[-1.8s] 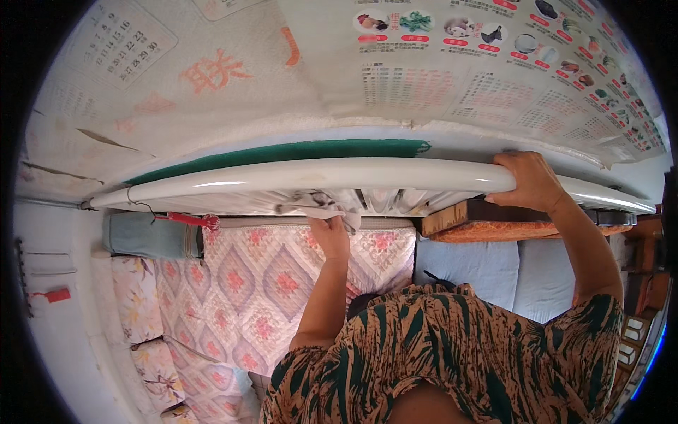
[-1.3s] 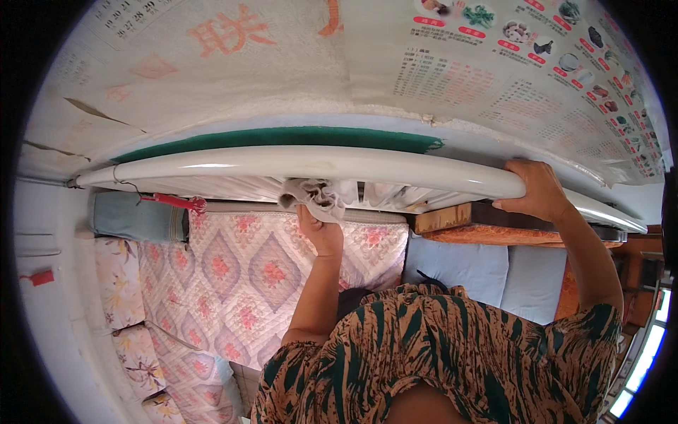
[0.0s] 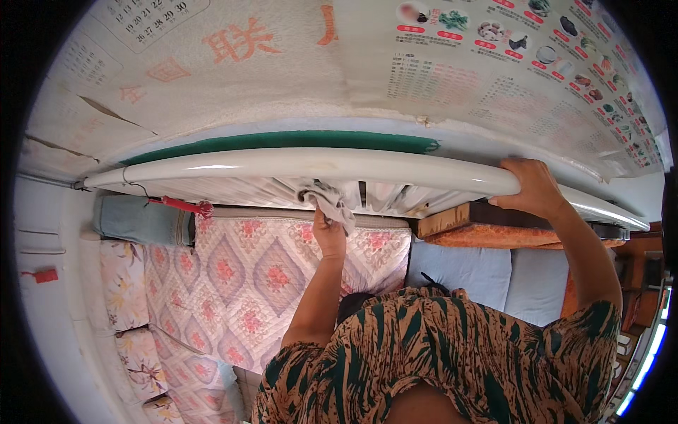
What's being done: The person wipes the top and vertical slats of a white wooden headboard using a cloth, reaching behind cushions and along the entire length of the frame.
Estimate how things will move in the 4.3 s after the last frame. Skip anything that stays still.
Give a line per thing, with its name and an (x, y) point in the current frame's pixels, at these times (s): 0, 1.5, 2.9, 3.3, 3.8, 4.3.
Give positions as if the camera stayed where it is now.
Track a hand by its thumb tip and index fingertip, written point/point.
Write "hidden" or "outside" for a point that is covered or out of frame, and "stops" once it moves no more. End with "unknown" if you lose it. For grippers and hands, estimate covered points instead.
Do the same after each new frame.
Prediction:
light grey cleaning cloth: (326, 201) (369, 212) (359, 205) (340, 175) (286, 167) (322, 196)
left hand: (339, 211)/(332, 202) (377, 220)/(372, 207) (368, 216)/(359, 203) (359, 205)/(354, 184) (297, 197)/(284, 178) (331, 204)/(317, 193)
right hand: (496, 202)/(503, 177) (498, 208)/(508, 182) (511, 187)/(507, 148) (503, 182)/(504, 150) stops

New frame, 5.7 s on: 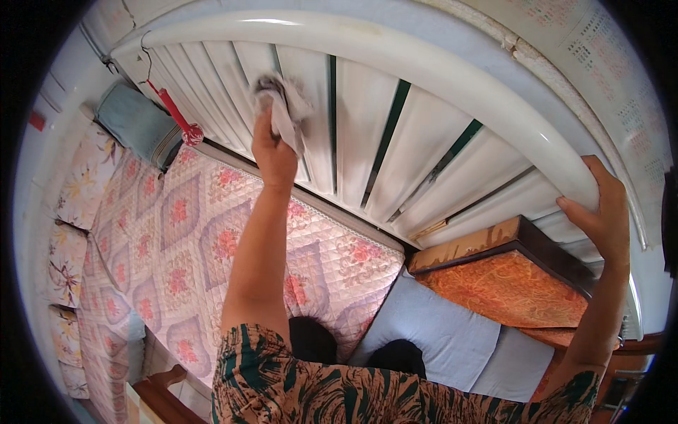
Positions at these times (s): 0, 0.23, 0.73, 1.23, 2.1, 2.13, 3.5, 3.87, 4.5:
light grey cleaning cloth: (281, 106) (300, 170) (291, 163) (223, 73) (269, 169) (269, 167) (265, 167) (270, 191) (264, 175)
left hand: (288, 127)/(278, 104) (305, 176)/(301, 163) (305, 176)/(297, 164) (237, 89)/(231, 74) (280, 183)/(280, 173) (281, 180)/(281, 170) (258, 168)/(260, 161) (276, 184)/(273, 181) (260, 173)/(258, 173)
right hand: (565, 202)/(575, 170) (567, 204)/(575, 171) (566, 206)/(574, 173) (564, 204)/(575, 172) (510, 197)/(511, 103) (494, 182)/(484, 87) (247, 64)/(246, 24) (244, 63)/(241, 24) (240, 63)/(235, 26)

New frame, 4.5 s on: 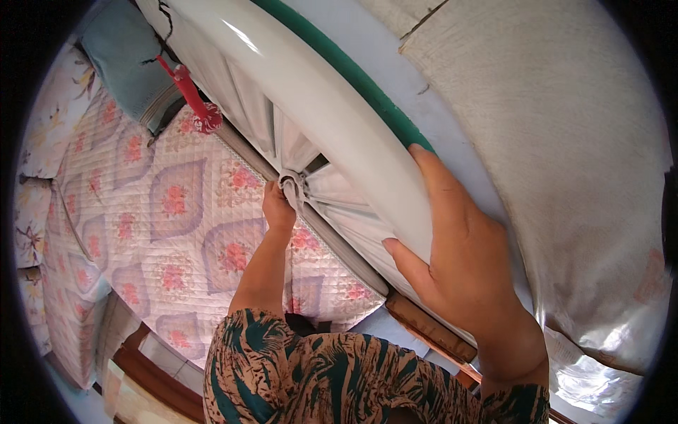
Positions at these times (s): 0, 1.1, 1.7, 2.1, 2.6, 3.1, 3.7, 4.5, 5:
light grey cleaning cloth: (292, 189) (250, 144) (239, 142) (260, 164) (270, 158) (277, 109) (260, 101) (261, 123) (249, 103)
left hand: (289, 186)/(286, 183) (261, 125)/(246, 106) (216, 135)/(212, 102) (252, 155)/(256, 150) (278, 161)/(271, 154) (267, 107)/(254, 83) (247, 97)/(236, 86) (269, 134)/(264, 127) (254, 120)/(243, 103)
right hand: (399, 248)/(417, 156) (401, 231)/(425, 155) (413, 225)/(427, 159) (393, 256)/(419, 166) (397, 249)/(422, 164) (405, 228)/(432, 149) (405, 233)/(432, 151) (409, 238)/(440, 155) (402, 239)/(431, 155)

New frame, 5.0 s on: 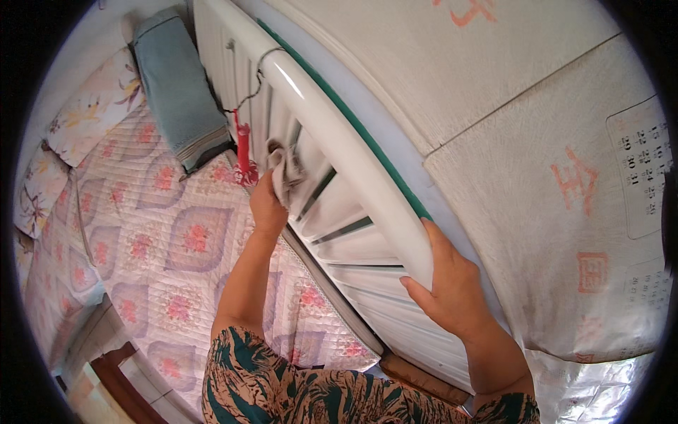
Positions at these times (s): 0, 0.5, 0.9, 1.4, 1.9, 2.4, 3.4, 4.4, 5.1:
light grey cleaning cloth: (284, 170) (273, 116) (259, 156) (248, 189) (266, 195) (453, 300) (475, 380) (379, 157) (474, 374)
left hand: (286, 185)/(279, 169) (263, 118)/(251, 102) (268, 162)/(257, 151) (261, 192)/(255, 182) (287, 202)/(273, 183) (431, 284)/(443, 261) (466, 382)/(492, 359) (344, 159)/(353, 109) (454, 364)/(494, 358)
right hand: (407, 281)/(428, 221) (408, 283)/(429, 223) (409, 285)/(430, 225) (408, 290)/(428, 228) (403, 277)/(425, 224) (414, 312)/(426, 282) (474, 387)/(494, 377) (473, 389)/(495, 382) (487, 376)/(491, 364)

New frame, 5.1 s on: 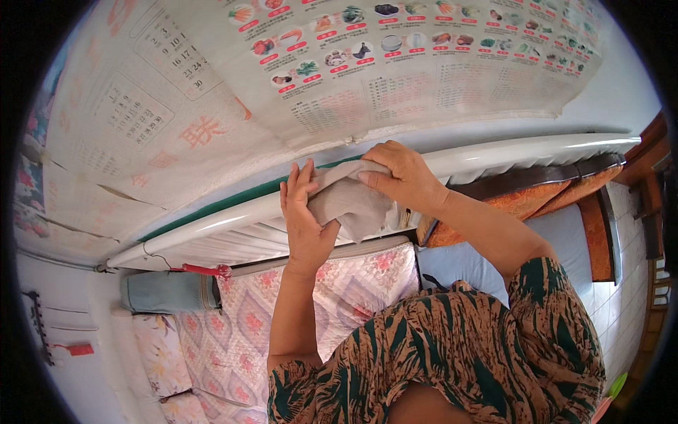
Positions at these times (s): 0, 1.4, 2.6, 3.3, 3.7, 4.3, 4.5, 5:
light grey cleaning cloth: (351, 196) (376, 176) (562, 150) (418, 178) (320, 193) (496, 157) (533, 151) (390, 175)
left hand: (328, 214)/(319, 176) (308, 167)/(300, 153) (240, 207)/(242, 208) (248, 204)/(252, 204) (251, 193)/(255, 193) stops
right hand: (362, 181)/(364, 164) (356, 208)/(350, 170) (557, 166)/(562, 135) (407, 201)/(398, 166) (299, 207)/(291, 187) (494, 174)/(490, 137) (531, 167)/(534, 131) (377, 201)/(369, 167)

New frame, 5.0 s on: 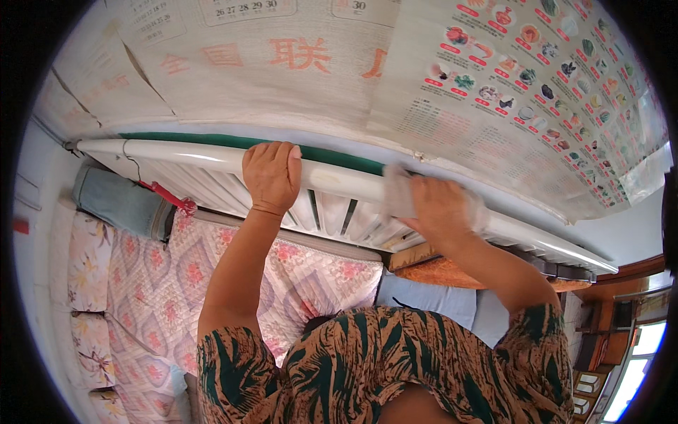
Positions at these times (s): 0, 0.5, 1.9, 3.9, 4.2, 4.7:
light grey cleaning cloth: (426, 200) (354, 177) (159, 143) (155, 146) (252, 213) (220, 166)
left hand: (297, 149)/(294, 152) (296, 163)/(293, 139) (176, 138)/(166, 130) (158, 144)/(165, 142) (240, 192)/(241, 187) (250, 160)/(242, 155)
right hand: (402, 216)/(414, 184) (300, 173)/(304, 158) (402, 212)/(406, 180) (405, 212)/(409, 181) (398, 211)/(404, 182) (392, 211)/(403, 186)

